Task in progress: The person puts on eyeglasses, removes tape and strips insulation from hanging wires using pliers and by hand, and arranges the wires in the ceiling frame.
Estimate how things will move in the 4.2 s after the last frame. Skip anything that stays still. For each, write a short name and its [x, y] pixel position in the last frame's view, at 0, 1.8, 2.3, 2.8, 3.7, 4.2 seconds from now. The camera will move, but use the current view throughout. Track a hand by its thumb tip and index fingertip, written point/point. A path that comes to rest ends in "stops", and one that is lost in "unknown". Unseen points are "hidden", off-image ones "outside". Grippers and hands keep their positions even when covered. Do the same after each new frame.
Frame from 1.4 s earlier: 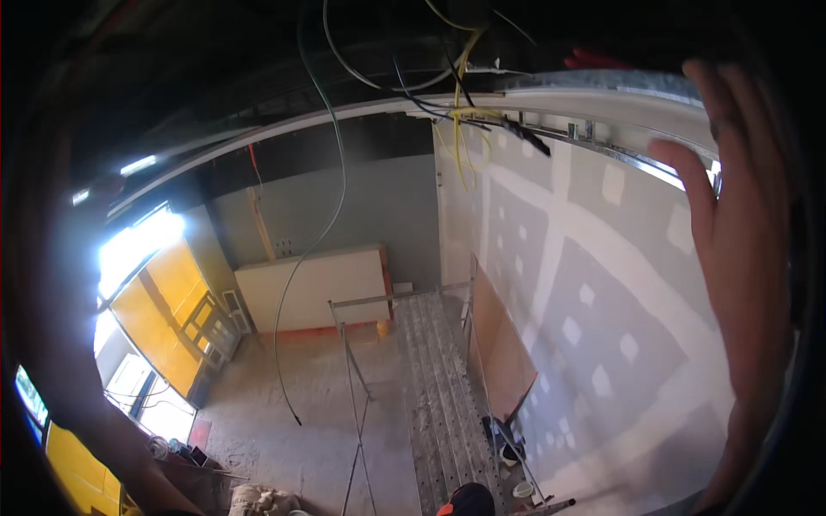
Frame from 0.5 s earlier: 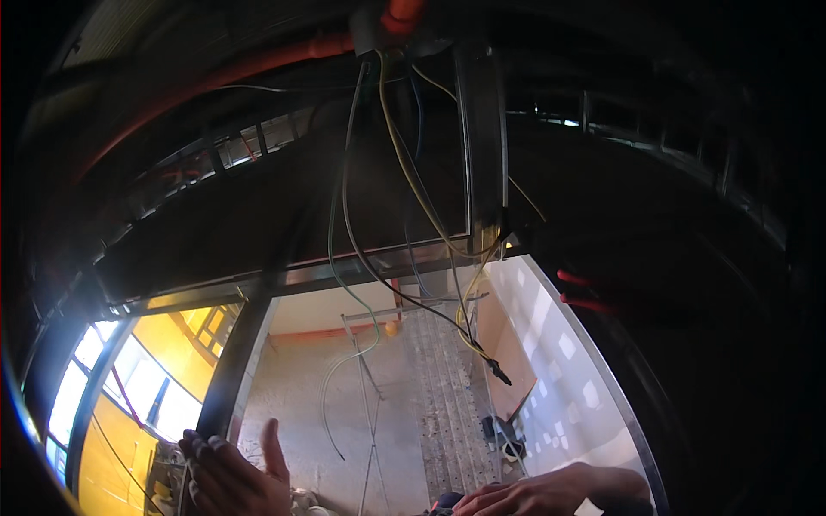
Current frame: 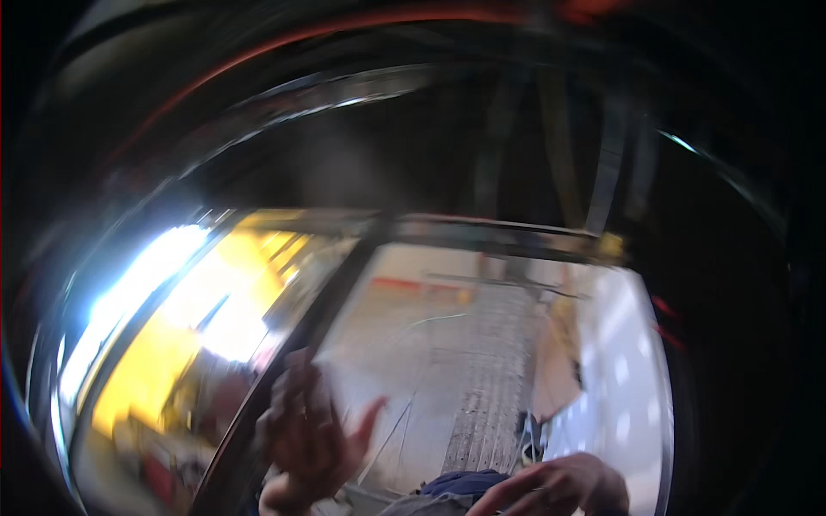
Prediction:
black-framed eyeglasses: hidden [487, 438] [491, 455] [530, 497] hidden hidden
left hand: [370, 400]/[322, 370] [443, 427]/[450, 419] [396, 443]/[401, 418] [321, 513]/[347, 506] [280, 418]/[269, 422] [550, 226]/[550, 212]
right hand: outside [522, 446]/[527, 436] [560, 467]/[584, 453] outside/[644, 515] [666, 375]/[705, 333] [570, 267]/[576, 238]

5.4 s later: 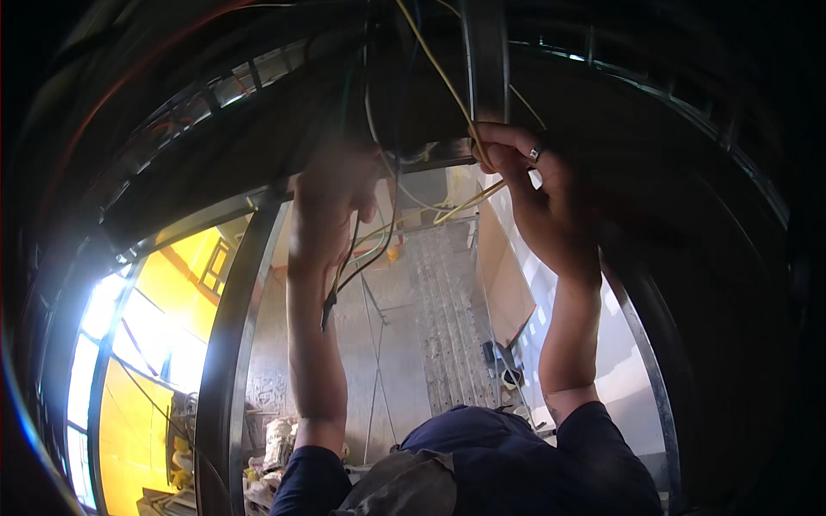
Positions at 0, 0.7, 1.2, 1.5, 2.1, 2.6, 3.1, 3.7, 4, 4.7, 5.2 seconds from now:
red-handled pliers: [605, 201] [605, 201] [605, 201] [605, 201] [605, 201] [605, 201] [605, 201] [605, 201] [605, 201] [621, 220] [631, 267]
black wires with taped end: [346, 273] [387, 287] [381, 292] [343, 293] [353, 278] [366, 283] [405, 266] [455, 259] stops
yellow wires with taped end: [483, 155] [483, 130] [483, 130] [483, 130] [477, 144] [466, 203] [477, 143] [469, 146] [474, 152] [486, 126] [486, 126]
left hand: [364, 162]/[374, 151] [377, 220]/[383, 202] [379, 222]/[390, 203] [341, 223]/[354, 209] [332, 215]/[350, 214] [307, 233]/[343, 212] [398, 264]/[396, 214] [459, 231]/[465, 218] [457, 238]/[466, 227] [467, 240]/[466, 214] [459, 300]/[463, 264]
right hand: [495, 151]/[482, 131] [454, 287]/[453, 253] [463, 280]/[462, 264] [420, 255]/[423, 214] [426, 248]/[430, 215] [432, 250]/[441, 209] [424, 260]/[436, 227] [511, 235]/[516, 210] [589, 232]/[565, 196] [582, 245]/[559, 244] [529, 334]/[520, 337]

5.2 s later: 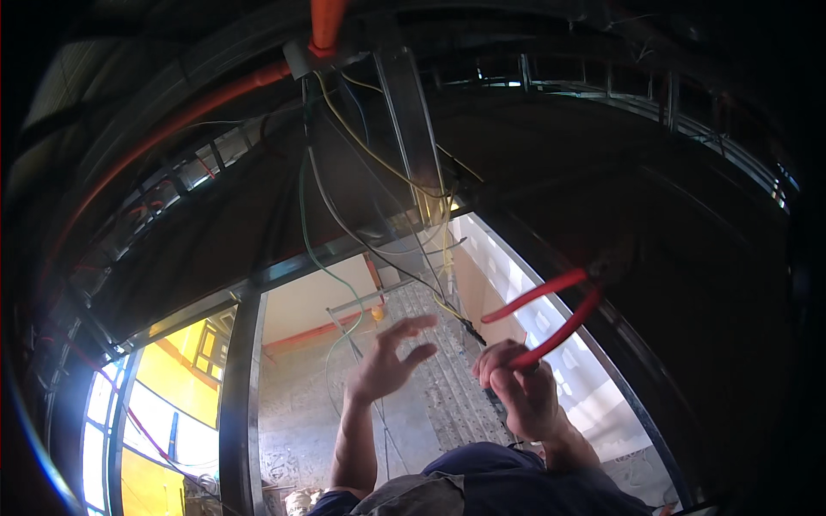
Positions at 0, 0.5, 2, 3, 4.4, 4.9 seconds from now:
red-handled pliers: [578, 289] [534, 393] [499, 416] [525, 392] [545, 233] [556, 225]
black wires with taped end: [449, 307] [449, 307] [449, 307] [409, 328] [431, 325] [436, 326]
yellow wires with taped end: [423, 191] [423, 191] [423, 191] [312, 173] [433, 243] [437, 234]
green wire: [346, 286] [346, 286] [346, 286] [346, 286] [358, 306] [305, 276]
left hand: [436, 351]/[433, 318] [487, 459]/[502, 375] [419, 322]/[412, 309] [325, 202]/[331, 184] [343, 233]/[331, 220] [325, 274]/[316, 268]
right hand: [498, 370]/[492, 374] [481, 451]/[482, 443] [484, 428]/[488, 432] [514, 408]/[515, 410] [463, 244]/[481, 211] [476, 234]/[488, 194]

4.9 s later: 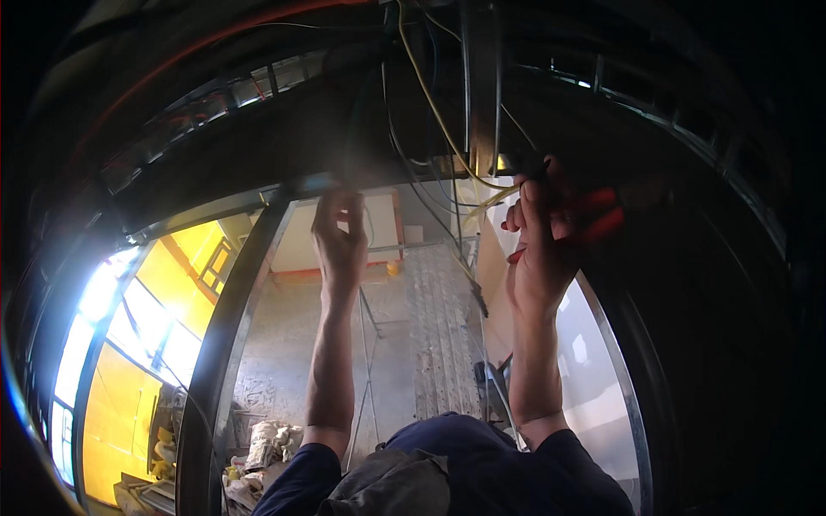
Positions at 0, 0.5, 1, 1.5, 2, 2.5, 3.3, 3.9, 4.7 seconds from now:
red-handled pliers: [607, 209] [636, 219] [649, 221] [638, 237] [584, 227] [599, 231] [593, 140] [531, 116] [546, 85]
black wires with taped end: [465, 268] [465, 268] [465, 268] [465, 268] [436, 275] [394, 268] [388, 266] [408, 262] [431, 266]
yellow wires with taped end: [488, 184] [511, 181] [510, 178] [492, 193] [442, 195] [402, 217] [399, 214] [427, 215] [455, 207]
green wire: [343, 193] [330, 195] [334, 193] [344, 189] [373, 266] stops
single yellow wire: [519, 129] [519, 129] [519, 129] [519, 129] [519, 129] [519, 129] [519, 129] [512, 124] [523, 103]
left hand: [362, 199]/[355, 191] [333, 211]/[327, 201] [341, 208]/[337, 202] [353, 204]/[341, 196] [427, 154]/[430, 136] [381, 156]/[393, 141] [377, 160]/[388, 144] [404, 168]/[408, 150] [425, 163]/[426, 143]
right hand: [530, 191]/[549, 159] [554, 191]/[576, 163] [560, 189]/[581, 160] [530, 210]/[568, 171] [485, 224]/[514, 185] [520, 199]/[534, 179] [544, 125]/[553, 128] [516, 133]/[530, 121] [526, 110]/[545, 105]

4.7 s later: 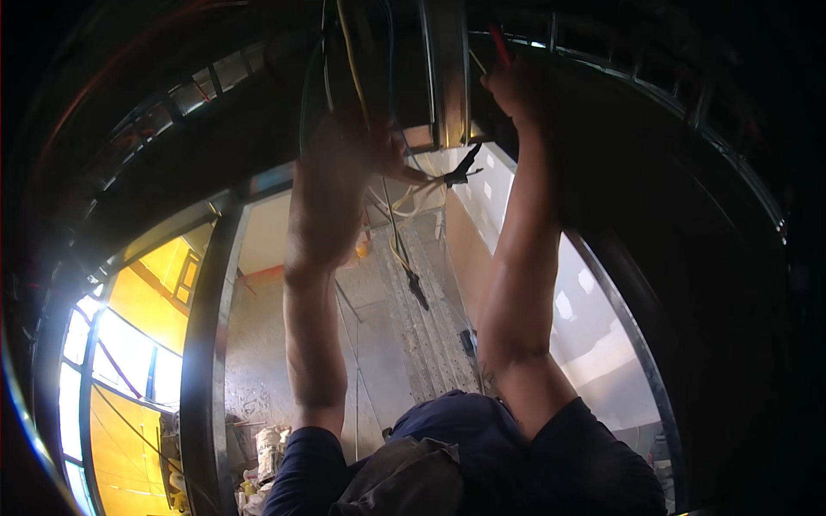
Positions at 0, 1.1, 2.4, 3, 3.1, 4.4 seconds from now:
red-handled pliers: [503, 46] [527, 60] [535, 135] [561, 166] [564, 172] [546, 242]
black wires with taped end: [401, 252] [345, 276] [321, 270] [306, 267] [306, 266] [396, 256]
yellow wires with taped end: [419, 183] [365, 179] [331, 203] [307, 203] [309, 203] [409, 168]
single yellow wire: [480, 67] [488, 138] [525, 83] [476, 104] [476, 105] [483, 114]
left hand: [381, 139]/[380, 118] [325, 132]/[348, 113] [312, 148]/[333, 126] [289, 149]/[314, 124] [289, 148]/[313, 124] [369, 142]/[376, 124]
right hand: [484, 73]/[504, 67] [466, 95]/[466, 96] [541, 104]/[539, 98] [489, 154]/[502, 140] [487, 159]/[501, 150] [493, 195]/[505, 198]

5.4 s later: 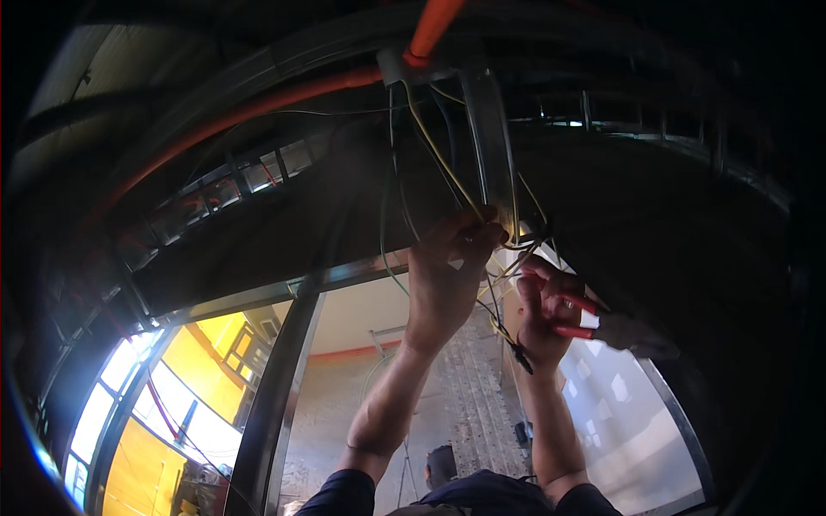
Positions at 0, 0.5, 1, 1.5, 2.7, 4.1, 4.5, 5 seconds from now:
red-handled pliers: [594, 322] [615, 315] [614, 304] [624, 305] [618, 329] [612, 336] [616, 320] [614, 321]
black wires with taped end: [499, 322] [514, 326] [481, 339] [429, 341] [492, 344] [397, 348] [367, 340] [373, 335]
yellow wires with taped end: [501, 240] [523, 247] [518, 243] [525, 240] [517, 263] [518, 253] [524, 243] [524, 245]
green wire: [387, 264] [387, 264] [387, 264] hidden hidden [377, 315] [370, 288] [390, 282]
left hand: [495, 231]/[490, 213] [414, 199]/[399, 176] [392, 193]/[392, 185] [367, 197]/[371, 190] [398, 210]/[396, 196] [395, 222]/[384, 195] [369, 213]/[377, 188] [358, 211]/[378, 188]
right hand: [518, 283]/[541, 288] [529, 275]/[548, 288] [530, 272]/[546, 276] [541, 269]/[555, 272] [527, 291]/[552, 301] [535, 282]/[552, 289] [548, 268]/[551, 260] [543, 269]/[550, 266]

